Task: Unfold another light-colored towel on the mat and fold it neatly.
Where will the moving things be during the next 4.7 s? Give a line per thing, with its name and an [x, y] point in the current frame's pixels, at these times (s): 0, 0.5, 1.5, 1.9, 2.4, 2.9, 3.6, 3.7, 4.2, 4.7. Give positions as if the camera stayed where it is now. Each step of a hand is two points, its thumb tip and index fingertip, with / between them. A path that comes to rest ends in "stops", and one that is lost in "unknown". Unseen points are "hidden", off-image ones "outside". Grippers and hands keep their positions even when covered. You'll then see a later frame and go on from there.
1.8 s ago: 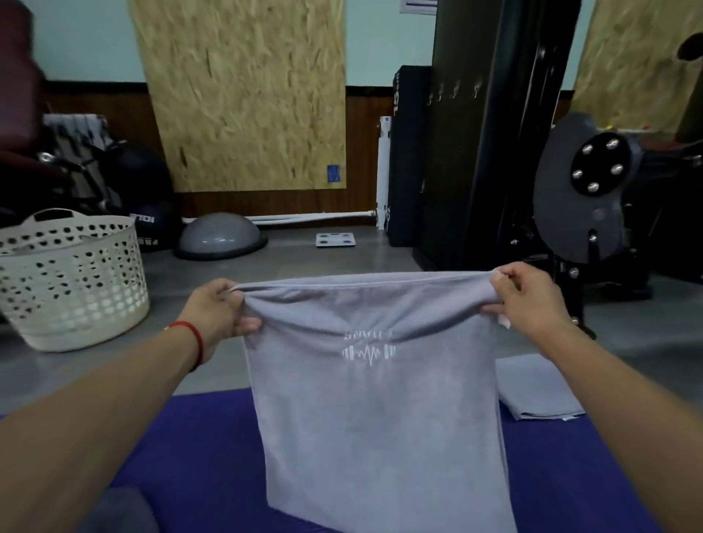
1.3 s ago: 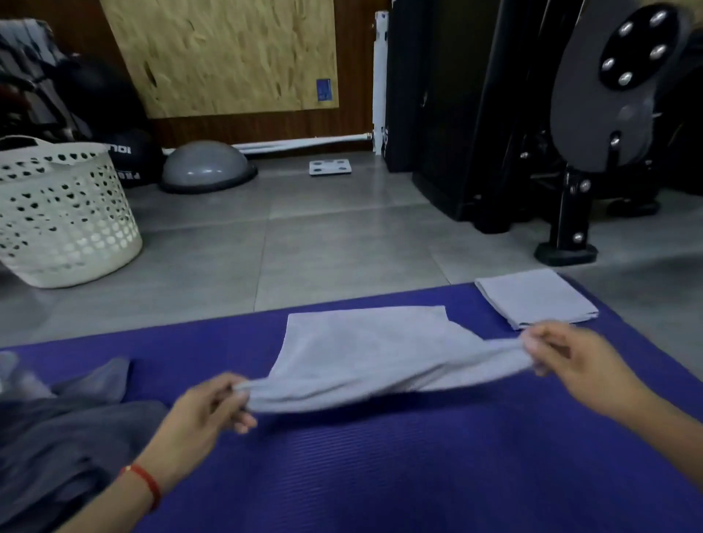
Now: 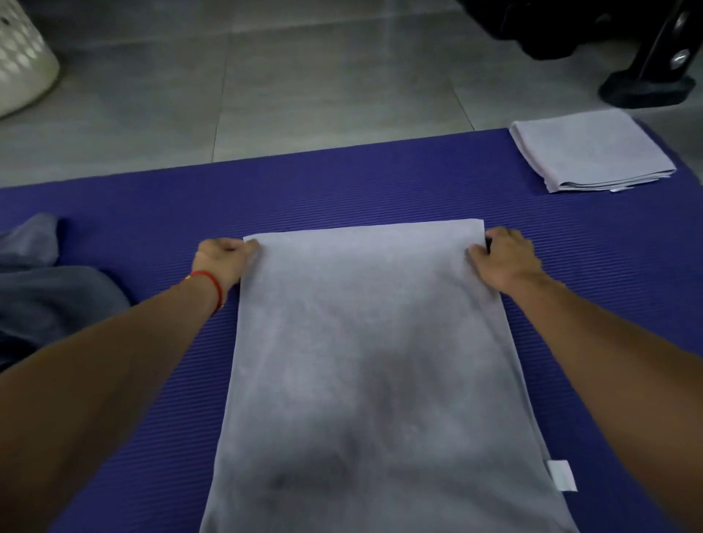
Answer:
light gray towel with logo: [376, 374] [373, 373] [373, 373] [371, 380] [371, 380] [369, 382] [373, 378] [376, 415] [383, 383] [379, 380]
left hand: [258, 239]/[253, 252] [244, 254]/[243, 246] [344, 446]/[355, 387] outside/[368, 506] outside/[326, 532] [221, 509]/[231, 479] [195, 434]/[197, 440] [184, 493]/[193, 487] [221, 336]/[221, 350] [243, 384]/[235, 391]
right hand: [474, 245]/[488, 239] [470, 237]/[480, 234] [406, 411]/[405, 359] [447, 518]/[431, 449] outside/[470, 507] [552, 532]/[536, 524] [540, 416]/[525, 423] [549, 460]/[537, 466] [528, 326]/[523, 329] [507, 338]/[515, 350]

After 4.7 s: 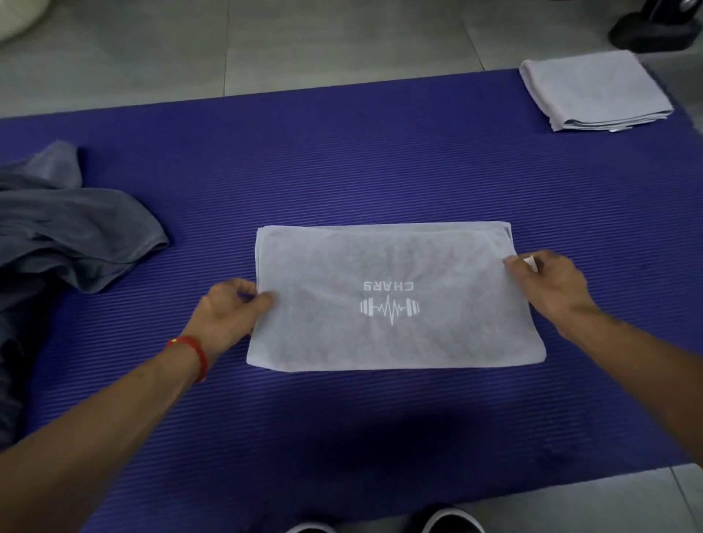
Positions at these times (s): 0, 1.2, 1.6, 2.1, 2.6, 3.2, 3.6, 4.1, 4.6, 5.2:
light gray towel with logo: [391, 297] [395, 296] [392, 295] [357, 297] [320, 299] [320, 297] [321, 297] [356, 289] [552, 80] [657, 84]
left hand: [274, 289]/[266, 298] [321, 293]/[326, 263] [359, 329]/[366, 288] [391, 235]/[406, 256] [263, 283]/[258, 251] [258, 284]/[252, 256] [302, 244]/[312, 208] [319, 251]/[320, 250] outside [630, 36]/[605, 58]
right hand: [508, 253]/[514, 266] [497, 266]/[521, 274] [496, 264]/[504, 275] [396, 255]/[400, 248] [378, 345]/[351, 309] [358, 282]/[348, 247] [361, 337]/[397, 328] [429, 289]/[437, 291] outside outside

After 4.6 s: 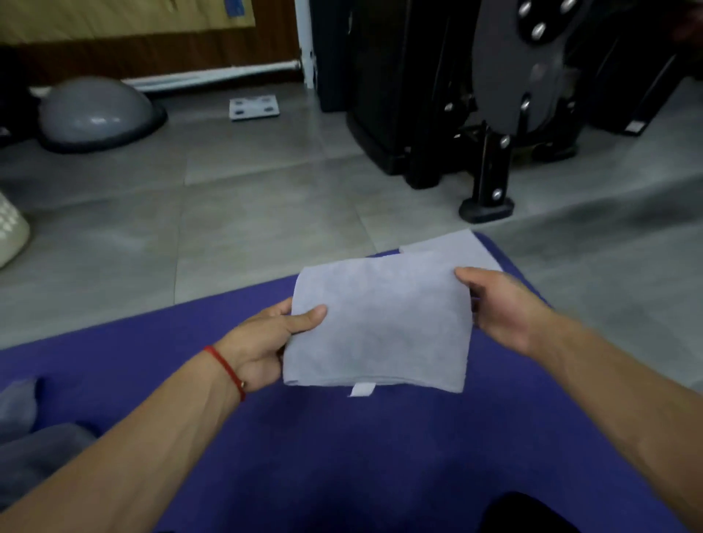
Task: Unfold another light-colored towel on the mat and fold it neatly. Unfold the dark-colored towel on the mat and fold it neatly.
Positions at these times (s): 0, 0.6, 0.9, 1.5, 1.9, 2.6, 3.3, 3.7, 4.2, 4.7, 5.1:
light gray towel with logo: [381, 324] [465, 288] [460, 225] [449, 250] stops
dark gray towel with logo: [38, 456] [38, 456] [38, 456] [38, 456] [38, 456] [38, 456] [38, 456] outside [198, 457] [264, 456] [267, 484]
left hand: [326, 312]/[333, 301] [428, 280]/[424, 284] [439, 234]/[427, 224] [402, 311]/[387, 296] [332, 390]/[332, 339] [331, 388]/[328, 339] outside/[168, 512] outside [152, 483]/[166, 450] [239, 522]/[238, 487] outside/[218, 526]
right hand: [455, 271]/[443, 278] [509, 269]/[499, 284] [498, 215]/[495, 213] [468, 275]/[465, 253] [376, 392]/[370, 331] [379, 404]/[363, 336] [242, 490]/[212, 477] outside/[154, 530] [230, 415]/[230, 423] [325, 453]/[308, 410] [291, 510]/[285, 506]

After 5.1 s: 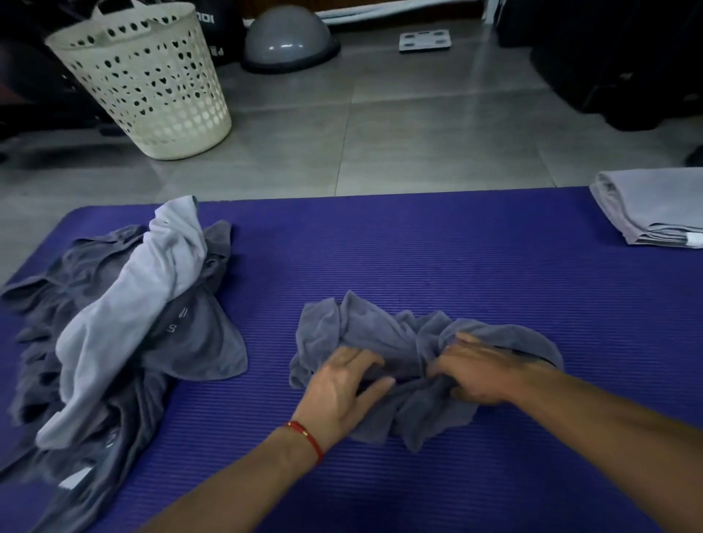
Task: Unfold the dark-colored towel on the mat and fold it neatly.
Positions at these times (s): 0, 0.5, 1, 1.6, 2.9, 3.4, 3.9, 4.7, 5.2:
dark gray towel with logo: [406, 368] [429, 377] [428, 381] [452, 349] [517, 199] [606, 355] [614, 378] [636, 367] [645, 391]
left hand: [387, 377]/[380, 367] [345, 350]/[373, 326] [355, 384]/[364, 352] [323, 354]/[322, 359] outside [693, 209]/[681, 222] outside [402, 411]/[436, 362] [403, 455]/[416, 435]
right hand: [444, 387]/[434, 385] [421, 326]/[414, 296] [420, 337]/[407, 327] [508, 230]/[502, 217] outside outside outside [556, 429]/[537, 408] [555, 420]/[556, 420]

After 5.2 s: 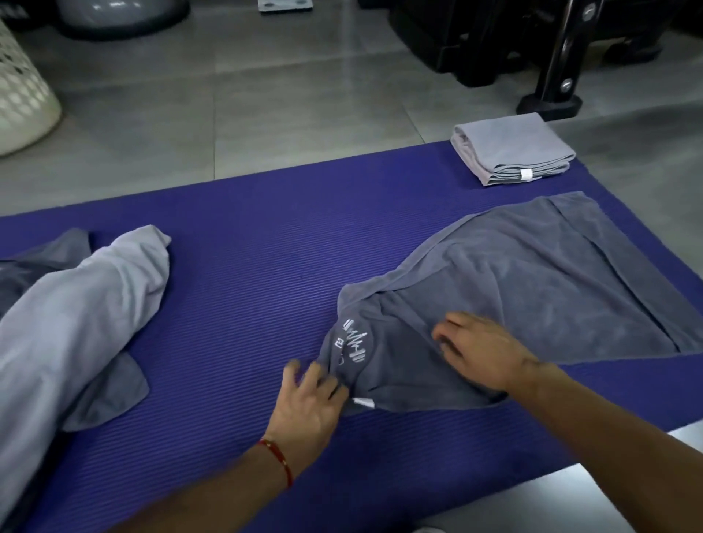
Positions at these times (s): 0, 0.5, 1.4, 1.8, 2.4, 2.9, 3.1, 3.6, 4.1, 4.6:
dark gray towel with logo: [505, 302] [475, 305] [404, 325] [386, 347] [384, 329] [413, 317] [413, 318] [399, 321] [388, 327] [408, 310]
left hand: [327, 418]/[335, 396] [312, 434]/[292, 441] [220, 495]/[215, 481] [207, 491]/[209, 475] [159, 465]/[163, 441] [316, 455]/[310, 454] [330, 437]/[327, 437] [318, 456]/[320, 461] [377, 413]/[388, 393] [490, 328]/[495, 299]
right hand: [443, 346]/[445, 345] [338, 316]/[331, 308] [295, 256]/[291, 248] [224, 287]/[231, 275] [227, 295]/[205, 283] [451, 407]/[445, 398] [499, 411]/[465, 387] [495, 409]/[481, 404] [609, 362]/[619, 375] [651, 344]/[659, 362]

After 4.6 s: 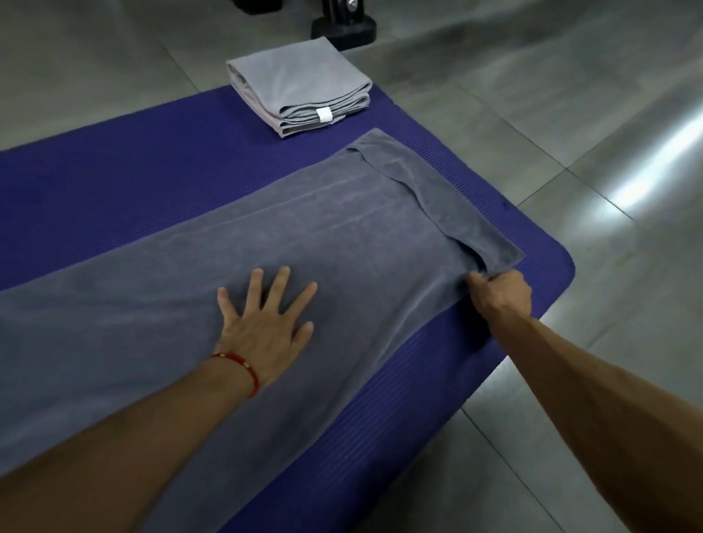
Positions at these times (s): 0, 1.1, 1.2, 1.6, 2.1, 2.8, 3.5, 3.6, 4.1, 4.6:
dark gray towel with logo: [242, 313] [285, 319] [283, 314] [283, 297] [283, 297] [246, 330] [166, 368] [166, 368] [149, 375] [150, 377]
left hand: [310, 321]/[311, 281] [283, 259]/[278, 232] [281, 259]/[273, 235] [281, 257]/[273, 232] [275, 253]/[274, 221] outside outside outside outside outside
right hand: [473, 277]/[483, 292] [362, 150]/[352, 145] [362, 138]/[356, 132] [354, 169]/[369, 152] [313, 289]/[342, 255] [56, 488]/[102, 427] outside outside outside outside

